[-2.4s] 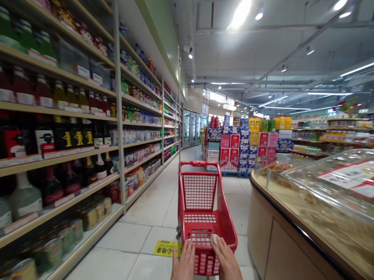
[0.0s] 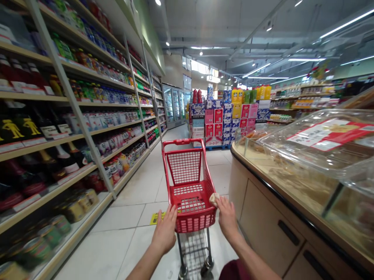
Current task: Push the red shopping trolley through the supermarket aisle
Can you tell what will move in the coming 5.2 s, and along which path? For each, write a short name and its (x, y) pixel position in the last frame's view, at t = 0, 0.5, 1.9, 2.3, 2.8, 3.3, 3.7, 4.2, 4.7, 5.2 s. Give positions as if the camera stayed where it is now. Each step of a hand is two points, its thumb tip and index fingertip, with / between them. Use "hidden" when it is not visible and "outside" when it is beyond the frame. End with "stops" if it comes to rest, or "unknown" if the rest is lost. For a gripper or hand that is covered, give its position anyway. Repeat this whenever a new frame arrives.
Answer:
crumpled white wiping cloth: (213, 199) (186, 209) (198, 206) (206, 203) (207, 205) (211, 199) (208, 203) (189, 208) (208, 201) (213, 201)
right hand: (213, 212)/(205, 202) (200, 220)/(191, 210) (212, 216)/(202, 206) (213, 218)/(203, 207) (216, 217)/(207, 206) (214, 213)/(204, 203) (211, 216)/(201, 204) (204, 219)/(193, 209) (209, 217)/(200, 205) (219, 213)/(211, 202)

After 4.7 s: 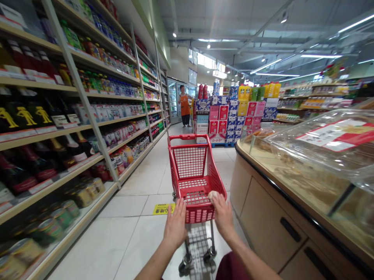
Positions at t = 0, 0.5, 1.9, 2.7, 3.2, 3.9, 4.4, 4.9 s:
red shopping trolley: (195, 184) (194, 184) (182, 192) (179, 191) (182, 195) (180, 192) stops
crumpled white wiping cloth: (212, 195) (217, 196) (205, 188) (199, 187) (181, 188) (180, 187) (229, 185) (210, 187)
left hand: (182, 226)/(186, 203) (180, 215)/(186, 200) (171, 207)/(175, 189) (162, 208)/(167, 189) (127, 205)/(134, 187) (152, 206)/(158, 188) (166, 209)/(171, 191) (173, 212)/(176, 192)
right hand: (213, 210)/(204, 199) (223, 208)/(215, 197) (218, 200)/(209, 188) (210, 199)/(200, 188) (180, 200)/(170, 188) (193, 201)/(182, 189) (227, 196)/(220, 186) (224, 199)/(216, 187)

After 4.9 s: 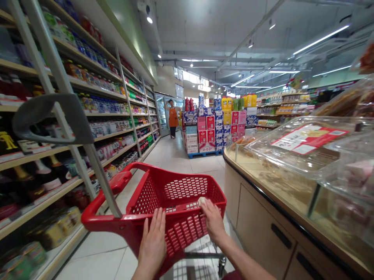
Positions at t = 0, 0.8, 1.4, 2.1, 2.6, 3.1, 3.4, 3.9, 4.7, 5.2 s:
red shopping trolley: (169, 212) (172, 213) (159, 213) (162, 218) (175, 222) (171, 222) (171, 217) (175, 215) (174, 212) (175, 212)
crumpled white wiping cloth: (202, 201) (214, 198) (72, 168) (80, 175) (124, 222) (147, 269) (154, 256) (181, 228) (218, 213) (225, 221)
left hand: (162, 237)/(165, 213) (161, 244)/(168, 217) (95, 252)/(113, 217) (91, 256)/(114, 220) (89, 257)/(112, 222) (91, 257)/(113, 222) (95, 255)/(114, 221) (143, 240)/(154, 214) (157, 237)/(162, 212) (157, 238)/(162, 213)
right hand: (216, 212)/(207, 201) (219, 213)/(211, 202) (90, 187)/(69, 183) (104, 201)/(82, 198) (133, 228)/(122, 221) (143, 259)/(141, 260) (152, 249)/(150, 253) (188, 238)/(182, 231) (225, 228)/(220, 225) (232, 225)/(227, 220)

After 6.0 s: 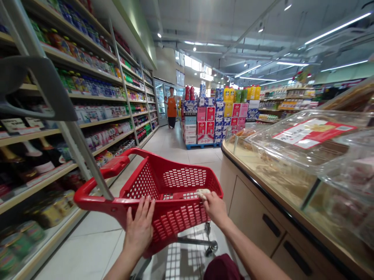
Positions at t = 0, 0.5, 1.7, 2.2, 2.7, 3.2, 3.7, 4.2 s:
red shopping trolley: (167, 199) (168, 202) (169, 201) (169, 202) (172, 203) (171, 201) (172, 202) (175, 203)
crumpled white wiping cloth: (203, 194) (217, 193) (218, 196) (205, 199) (214, 197) (216, 197) (205, 199) (219, 196)
left hand: (152, 224)/(155, 201) (154, 225)/(158, 203) (155, 226)/(161, 205) (152, 223)/(160, 204) (156, 224)/(164, 204) (157, 226)/(167, 205) (158, 226)/(167, 205) (162, 228)/(171, 206)
right hand: (211, 200)/(208, 196) (214, 196)/(211, 195) (222, 203)/(216, 192) (216, 202)/(209, 193) (217, 202)/(211, 193) (222, 202)/(216, 192) (216, 203)/(209, 193) (215, 202)/(211, 191)

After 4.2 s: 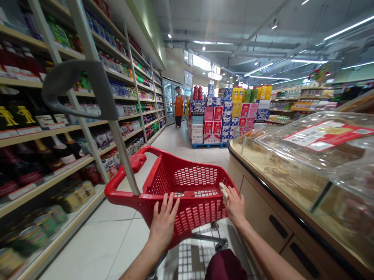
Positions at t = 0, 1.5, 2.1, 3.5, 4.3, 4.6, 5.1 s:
crumpled white wiping cloth: (224, 192) (145, 159) (128, 171) (176, 218) (207, 215) (216, 214) (228, 197)
left hand: (170, 218)/(178, 199) (119, 216)/(128, 191) (116, 218)/(125, 192) (115, 215)/(125, 190) (158, 210)/(164, 192) (169, 212)/(174, 193) (165, 212)/(169, 194)
right hand: (220, 197)/(216, 188) (151, 167)/(144, 156) (126, 188)/(125, 182) (178, 222)/(173, 225) unknown

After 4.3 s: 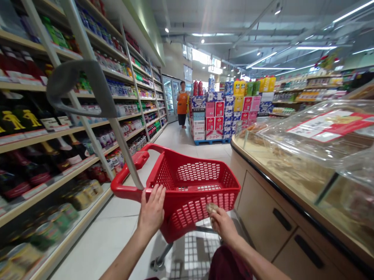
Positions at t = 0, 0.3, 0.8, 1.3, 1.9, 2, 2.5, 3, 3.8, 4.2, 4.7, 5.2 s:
red shopping trolley: (186, 191) (182, 191) (178, 190) (178, 189) (178, 188) (178, 187) (177, 188) (178, 189) stops
crumpled white wiping cloth: (209, 209) (219, 208) (230, 191) (206, 188) (219, 188) (224, 186) (218, 185) (210, 187) (221, 187) (216, 188) stops
left hand: (161, 204)/(166, 187) (172, 206)/(176, 188) (169, 206)/(172, 189) (170, 204)/(173, 187) (168, 203)/(171, 187) (169, 203)/(172, 187) (168, 204)/(171, 187) (169, 206)/(172, 188) (171, 206)/(172, 189) (171, 207)/(174, 190) stops

